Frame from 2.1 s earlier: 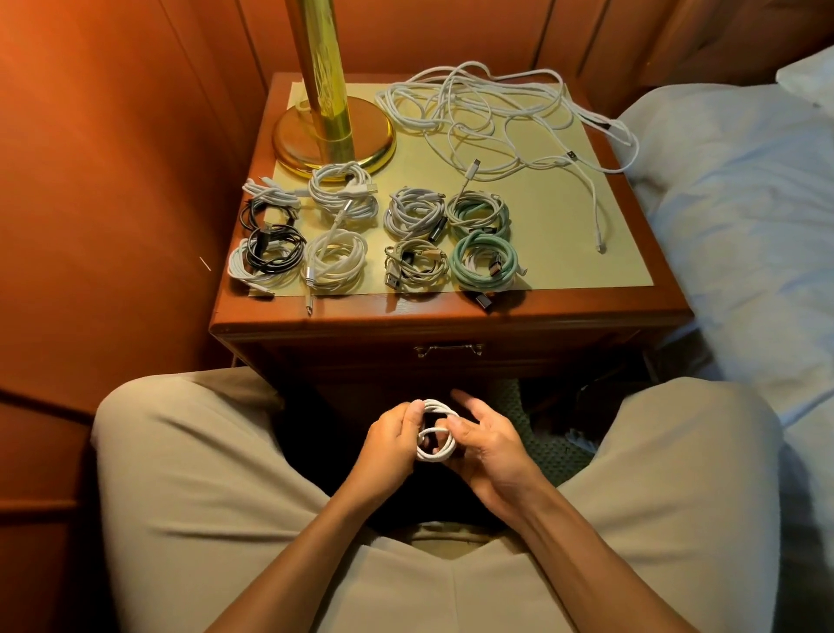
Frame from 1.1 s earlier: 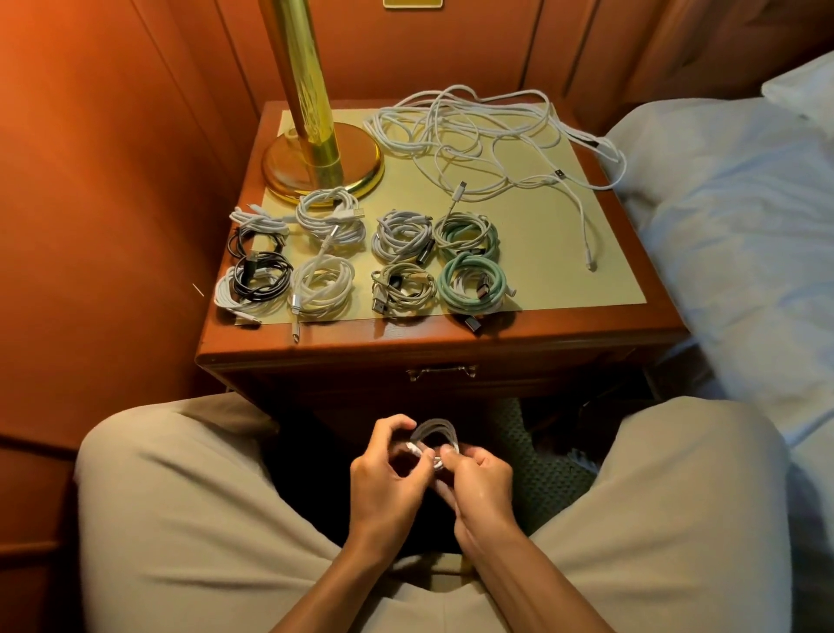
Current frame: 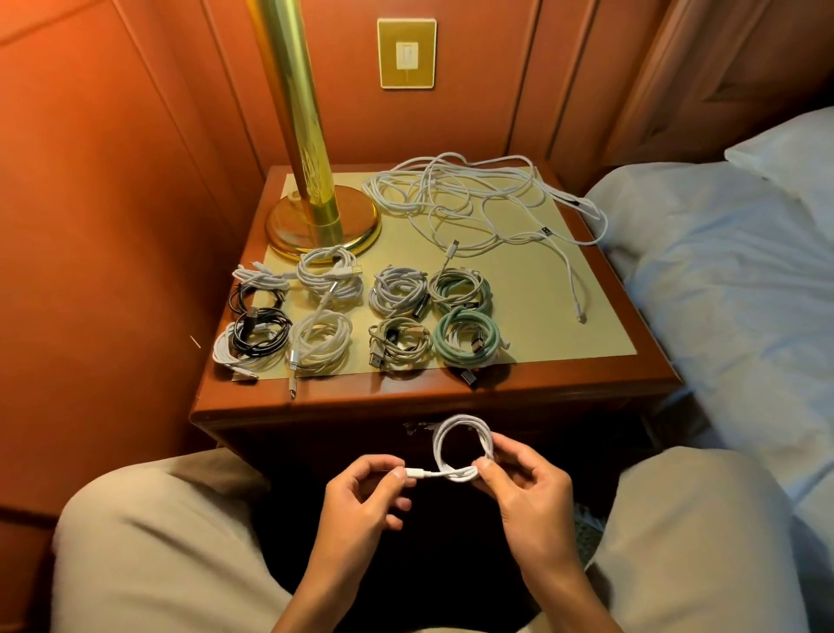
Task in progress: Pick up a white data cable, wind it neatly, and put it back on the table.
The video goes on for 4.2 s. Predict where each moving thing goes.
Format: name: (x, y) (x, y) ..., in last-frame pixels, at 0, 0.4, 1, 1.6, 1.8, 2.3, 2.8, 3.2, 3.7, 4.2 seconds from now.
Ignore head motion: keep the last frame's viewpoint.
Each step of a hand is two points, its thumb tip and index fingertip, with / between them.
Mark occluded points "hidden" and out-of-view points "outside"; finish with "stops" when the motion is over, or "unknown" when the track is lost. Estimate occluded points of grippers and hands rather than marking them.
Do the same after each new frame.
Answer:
white data cable: (461, 449) (541, 410) (519, 325) stops
white data cable: (517, 238) (517, 238) (517, 238) (522, 243) (524, 242) (540, 188) (646, 166) (769, 187) (512, 419) (480, 464)
left hand: (402, 472)/(408, 467) (431, 387)/(440, 388) (463, 253)/(472, 253) (406, 235)/(430, 222) (421, 230)/(441, 223) (537, 197)/(542, 203) (623, 199)/(626, 158) (675, 265)/(739, 199) (418, 456)/(417, 475) (385, 449)/(385, 479)
right hand: (478, 461)/(484, 433) (548, 387)/(546, 360) (521, 303)/(517, 293) (559, 238)/(541, 240) (559, 232)/(544, 232) (544, 135)/(529, 152) (679, 29)/(667, 31) outside (641, 340)/(636, 331) (606, 410)/(597, 390)

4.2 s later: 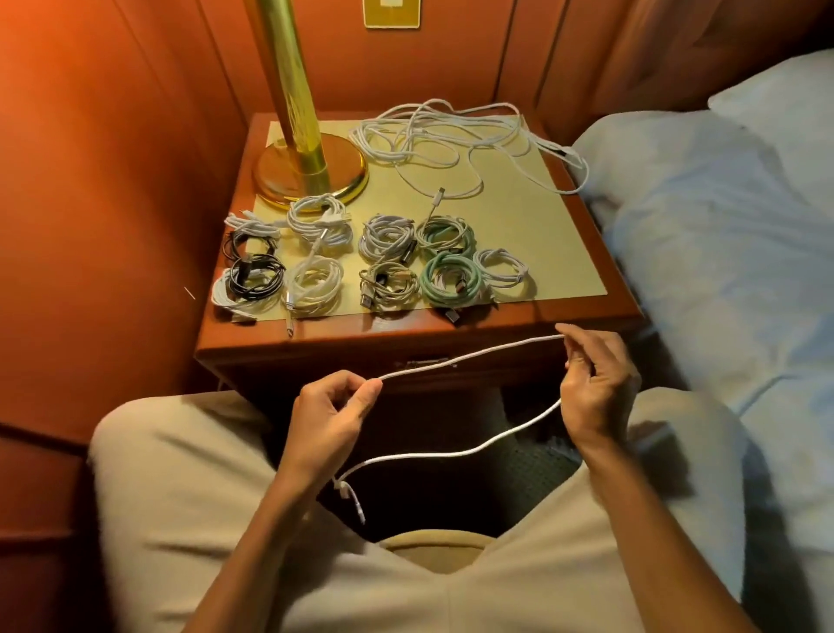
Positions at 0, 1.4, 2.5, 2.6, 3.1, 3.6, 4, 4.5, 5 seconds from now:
white data cable: (463, 392) (381, 448) (393, 445) (389, 449) (417, 444) (380, 437) (422, 434) (413, 462) (409, 434)
left hand: (378, 378)/(378, 402) (365, 394)/(368, 385) (346, 382)/(365, 406) (344, 386)/(366, 413) (426, 417)/(420, 457) (346, 390)/(366, 408) (425, 428)/(417, 457) (409, 425)/(409, 449) (395, 405)/(397, 435)
right hand: (575, 342)/(568, 325) (389, 487)/(390, 499) (391, 477)/(385, 477) (395, 492)/(386, 483) (424, 418)/(435, 431) (389, 485)/(388, 497) (424, 429)/(423, 433) (410, 423)/(421, 461) (429, 421)/(421, 422)

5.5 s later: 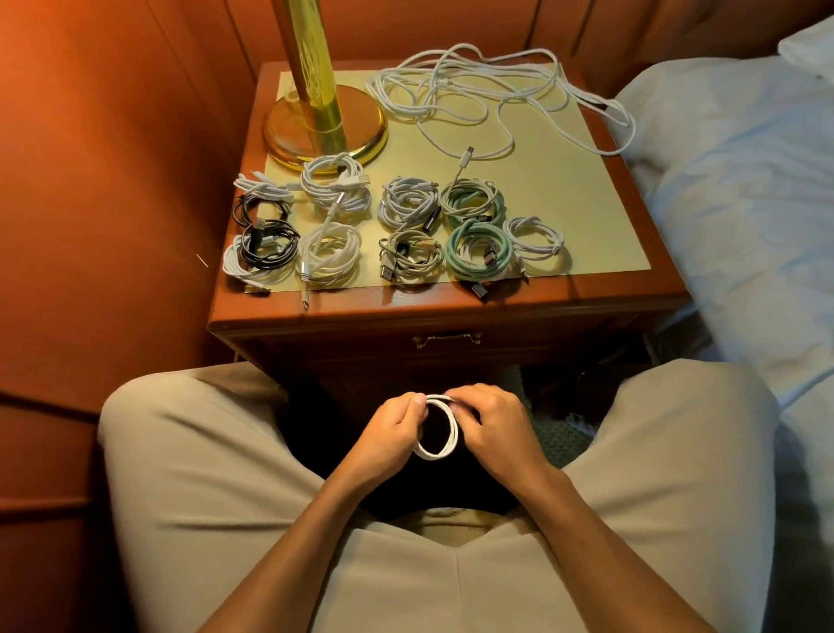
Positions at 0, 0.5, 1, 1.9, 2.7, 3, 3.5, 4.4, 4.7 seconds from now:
white data cable: (437, 427) (436, 418) (443, 422) (429, 405) (417, 391) (417, 397) (423, 412) (435, 415) (430, 417)
left hand: (424, 392)/(425, 426) (418, 387)/(428, 414) (427, 393)/(435, 420) (410, 382)/(410, 408) (393, 370)/(408, 395) (393, 374)/(396, 397) (416, 382)/(425, 406) (428, 392)/(418, 436) (424, 417)/(428, 429)
right hand: (449, 402)/(439, 389) (436, 406)/(429, 392) (439, 406)/(460, 367) (458, 404)/(450, 412) (432, 389)/(424, 390) (434, 377)/(408, 400) (428, 407)/(407, 409) (437, 399)/(420, 422) (430, 403)/(412, 434)

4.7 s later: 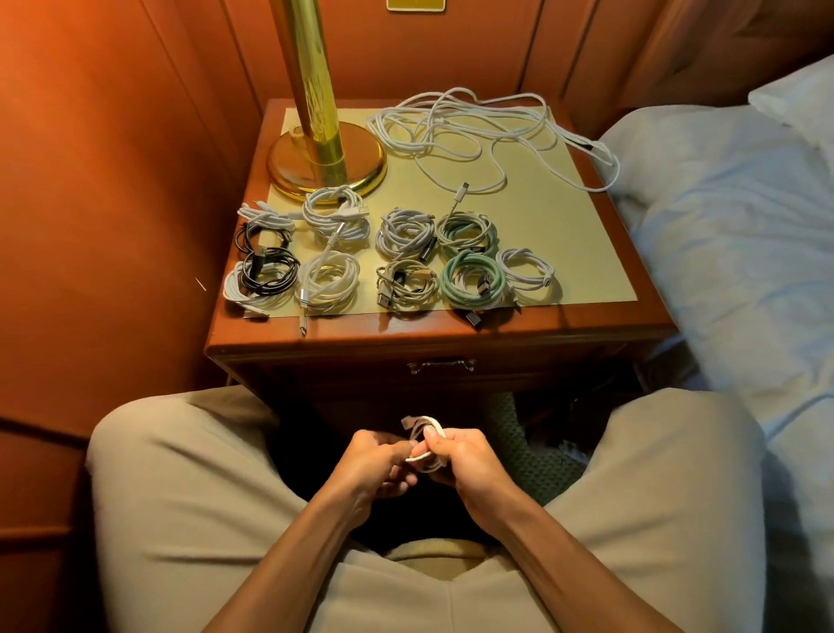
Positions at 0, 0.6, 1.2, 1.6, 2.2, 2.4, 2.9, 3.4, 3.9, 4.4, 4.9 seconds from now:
white data cable: (425, 444) (434, 426) (430, 432) (420, 438) (420, 451) (420, 456) (424, 462) (435, 460) (435, 462) (426, 450) (424, 467)
left hand: (418, 443)/(422, 456) (373, 442)/(377, 434) (371, 456)/(393, 444) (389, 460)/(410, 445) (410, 429)/(414, 436) (407, 433)/(408, 446) (413, 439)/(416, 444) (427, 432)/(432, 434) (416, 439)/(423, 462) (404, 425)/(410, 439) (412, 430)/(421, 436)
right hand: (425, 430)/(406, 462) (455, 411)/(445, 432) (445, 410)/(440, 440) (434, 420)/(428, 447) (424, 438)/(427, 451) (425, 421)/(420, 417) (452, 410)/(448, 412) (472, 389)/(469, 386) (463, 411)/(455, 403) (432, 442)/(427, 444) (414, 437)/(410, 476)

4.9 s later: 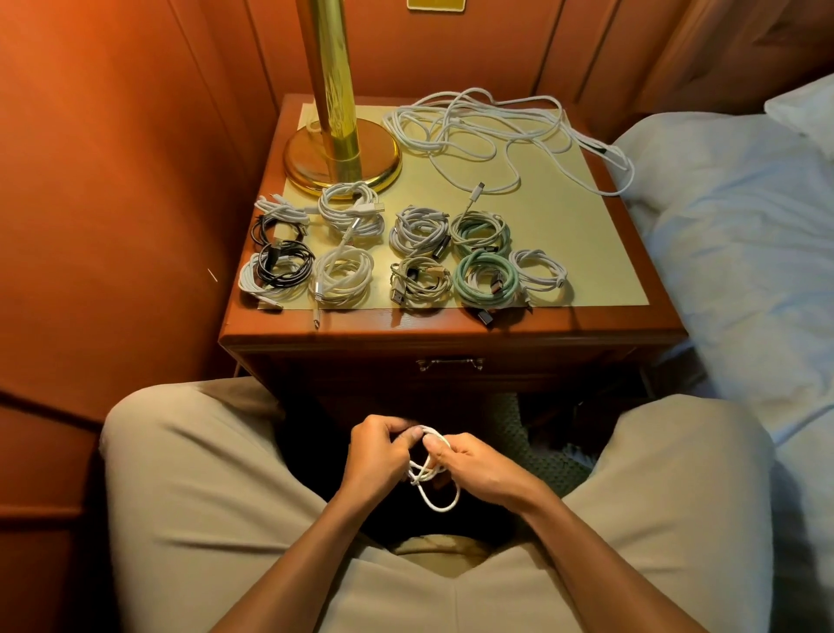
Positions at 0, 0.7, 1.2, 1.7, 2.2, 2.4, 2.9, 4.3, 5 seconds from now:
white data cable: (431, 463) (446, 440) (449, 434) (414, 425) (427, 436) (429, 440) (433, 439) (440, 436) (506, 368)
left hand: (420, 426)/(429, 432) (432, 435)/(429, 432) (423, 435)/(417, 421) (399, 415)/(408, 421) (409, 414)/(423, 432) (414, 417)/(431, 433) (426, 421)/(442, 437) (438, 447)/(446, 422) (487, 371)/(488, 343)
right hand: (422, 433)/(418, 471) (447, 419)/(439, 439) (458, 418)/(463, 444) (467, 408)/(477, 407) (449, 440)/(439, 437) (457, 443)/(442, 436) (432, 444)/(426, 408) (461, 419)/(445, 410) (529, 355)/(522, 337)

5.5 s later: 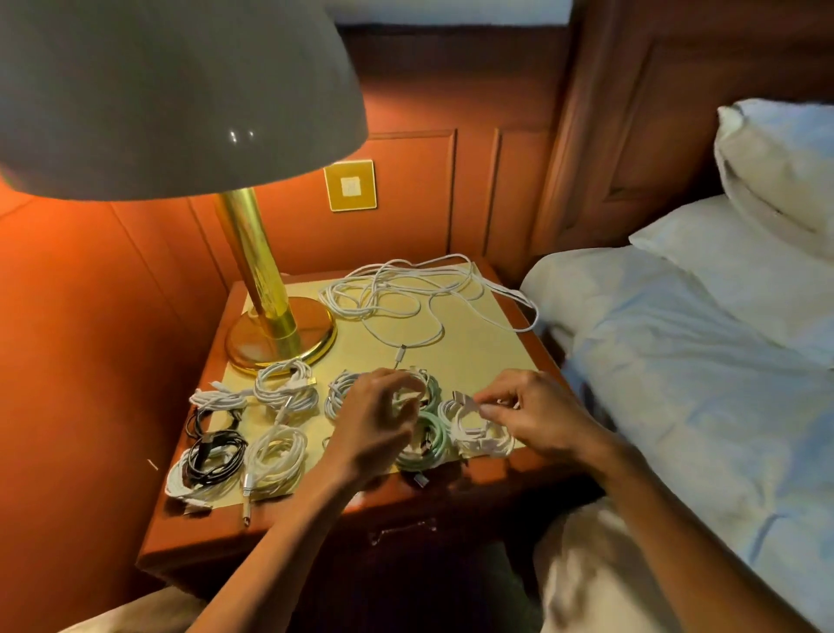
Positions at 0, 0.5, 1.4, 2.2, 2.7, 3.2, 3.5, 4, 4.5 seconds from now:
long tangled white cable: (407, 290) (407, 290) (407, 290) (420, 291) (416, 294) (431, 296) (425, 299) (420, 302) (462, 309)
left hand: (415, 402)/(430, 393) (431, 395)/(439, 382) (431, 357)/(436, 347) (367, 317)/(382, 315) (347, 247)/(355, 245) (413, 259)/(417, 242) (353, 263)/(351, 284) (350, 263)/(343, 287) (406, 306)/(402, 316)
right hand: (479, 404)/(470, 395) (470, 397)/(462, 391) (487, 353)/(481, 348) (509, 349)/(505, 353) (526, 337)/(517, 313) (515, 240)/(506, 259) (601, 233)/(585, 263) (475, 300)/(500, 300) (566, 301)/(564, 311)

